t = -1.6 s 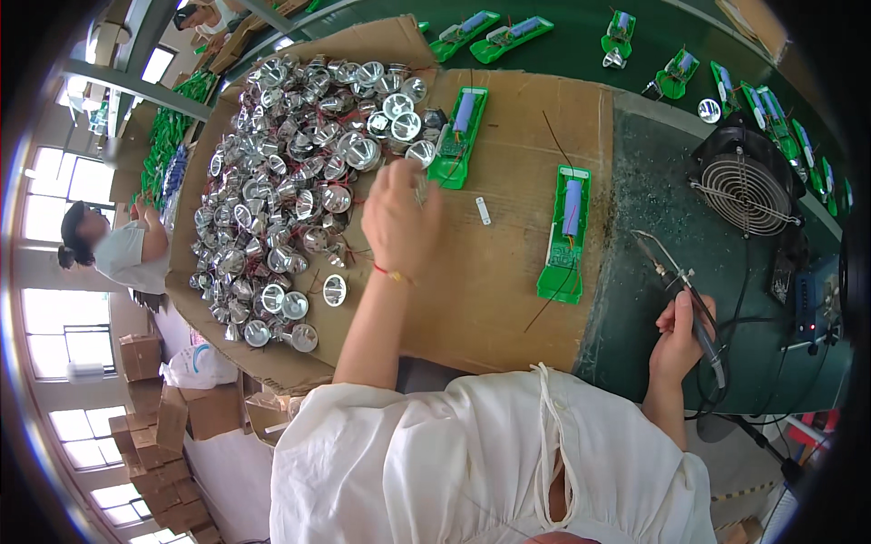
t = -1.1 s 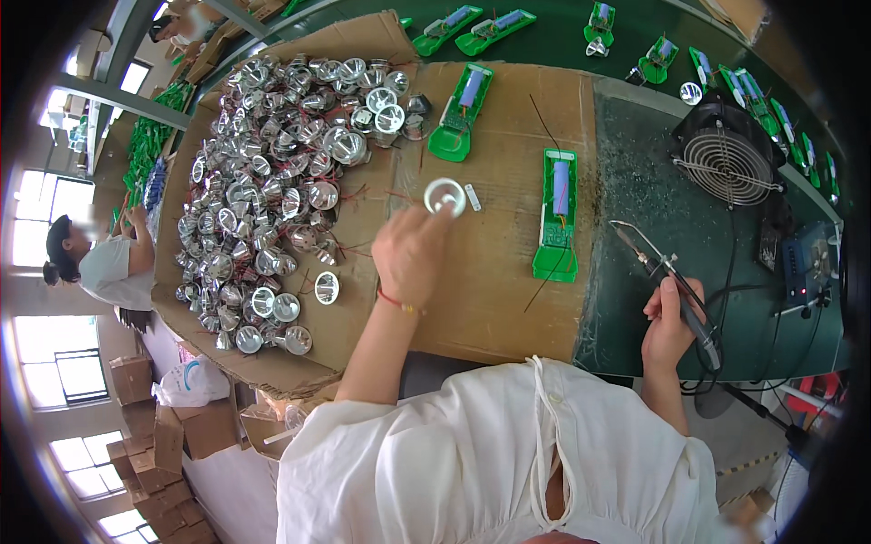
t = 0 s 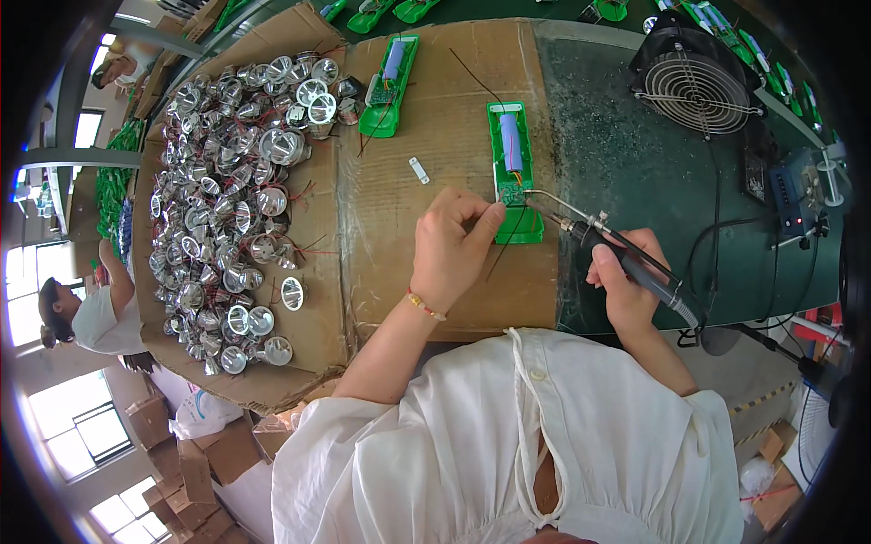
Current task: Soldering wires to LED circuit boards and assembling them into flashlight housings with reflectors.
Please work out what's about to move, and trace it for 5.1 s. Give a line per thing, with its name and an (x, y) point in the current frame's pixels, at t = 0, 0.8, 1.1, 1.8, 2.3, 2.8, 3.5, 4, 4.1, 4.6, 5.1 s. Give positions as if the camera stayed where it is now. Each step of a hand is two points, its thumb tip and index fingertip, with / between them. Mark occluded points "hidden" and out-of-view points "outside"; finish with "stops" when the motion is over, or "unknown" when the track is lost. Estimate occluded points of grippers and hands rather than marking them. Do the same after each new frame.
soldering iron: (631, 265) (625, 258) (634, 264) (630, 263) (648, 262) (648, 251) (663, 248) (653, 258) (647, 259) (620, 263) (619, 254)
green flashlight housing with battery: (513, 171) (513, 171) (513, 171) (513, 171) (513, 171) outside outside stops
green flashlight housing with battery: (388, 86) (388, 86) (388, 86) (388, 86) (388, 86) (388, 86) (507, 165) stops
silver reflector with wires: hidden hidden hidden hidden hidden (507, 46) outside stops
silver reflector with wires: (323, 109) (323, 109) (323, 109) (323, 109) (323, 109) (323, 109) (323, 109) (397, 193) (414, 213) (477, 245) hidden
left hand: (499, 208)/(491, 213) (496, 204)/(488, 216) (495, 202)/(487, 214) (509, 219)/(500, 223) (505, 215)/(498, 216) (517, 23)/(498, 16) (488, 126)/(467, 108) (351, 118)/(353, 120) (416, 160)/(417, 159) (492, 204)/(488, 200) (496, 203)/(478, 170)
right hand: (598, 246)/(610, 240) (593, 239)/(604, 239) (604, 244)/(615, 242) (599, 247)/(609, 247) (621, 239)/(628, 237) (625, 230)/(633, 232) (642, 220)/(643, 222) (636, 232)/(639, 232) (627, 242)/(633, 239) (591, 243)/(602, 240) (583, 230)/(594, 231)

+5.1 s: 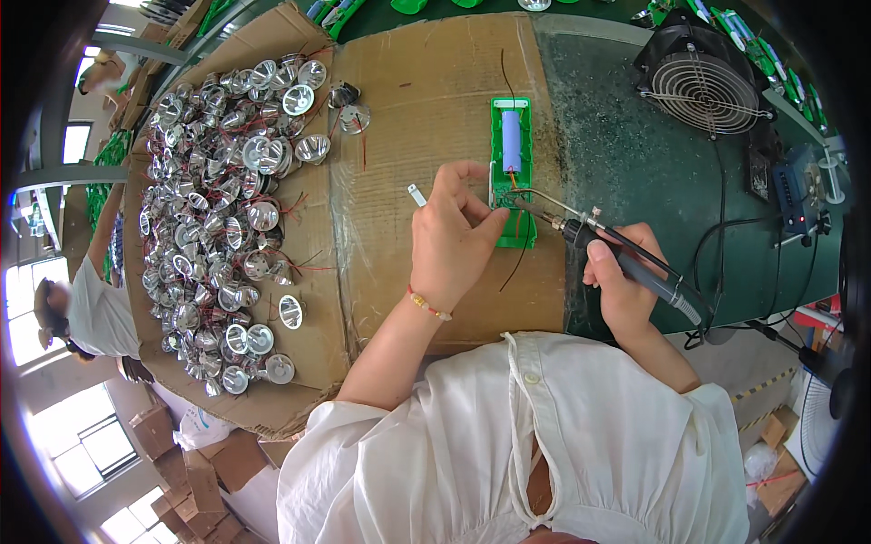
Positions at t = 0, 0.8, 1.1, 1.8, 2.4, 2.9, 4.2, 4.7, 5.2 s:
soldering iron: (629, 264) (645, 269) (644, 272) (643, 272) (664, 252) (654, 249) (668, 240) (674, 246) (590, 253)
green flashlight housing with battery: (512, 171) (512, 171) (512, 171) (512, 171) (512, 171) outside outside stops
silver reflector with wires: (354, 118) (354, 118) (354, 118) (354, 118) (354, 118) (354, 118) (354, 118) (343, 135) (340, 150)
left hand: (501, 211)/(481, 176) (501, 209)/(479, 177) (500, 211)/(491, 209) (501, 214)/(495, 213) (494, 219)/(484, 216) (413, 3)/(411, 6) (359, 143)/(354, 127) (359, 129)/(355, 127) (428, 217)/(427, 219)
right hand: (592, 240)/(603, 239) (613, 243)/(623, 242) (613, 250)/(622, 249) (614, 248)/(623, 247) (645, 230)/(649, 228) (628, 231)/(639, 230) (644, 212)/(646, 212) (647, 211)/(649, 213) (550, 244)/(563, 231)

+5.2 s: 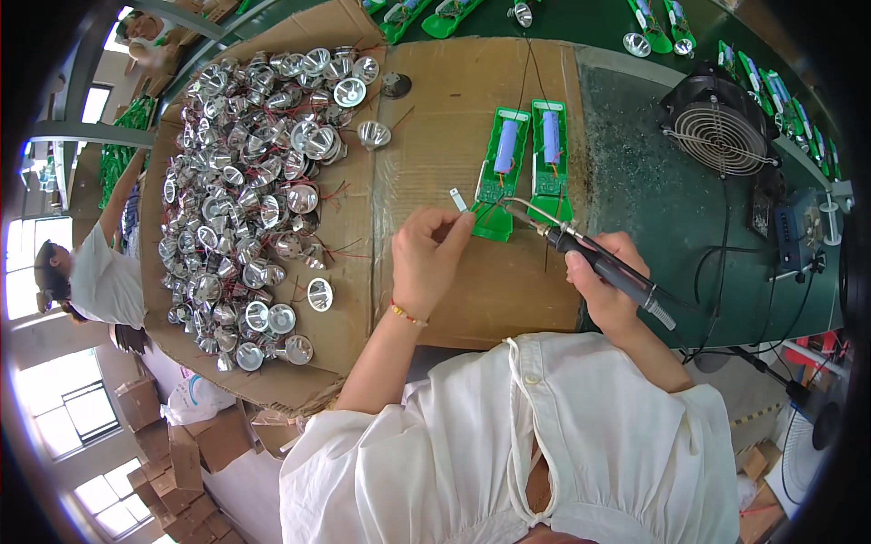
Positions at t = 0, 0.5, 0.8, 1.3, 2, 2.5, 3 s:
soldering iron: (606, 267) (602, 255) (615, 255) (603, 253) (609, 250) (650, 256) (681, 251)
green flashlight housing with battery: (501, 174) (501, 174) (501, 174) (501, 174) (501, 174) (501, 174) (595, 40)
left hand: (463, 219)/(460, 221) (481, 214)/(471, 219) (480, 212)/(469, 218) (482, 205)/(469, 210) (483, 200)/(472, 211) (478, 205)/(465, 205) (559, 42)/(551, 46)
right hand: (571, 255)/(584, 245) (571, 243)/(584, 242) (588, 237)/(599, 238) (575, 240)/(587, 239) (582, 236)/(592, 234) (628, 237)/(638, 233) (660, 220)/(665, 222)

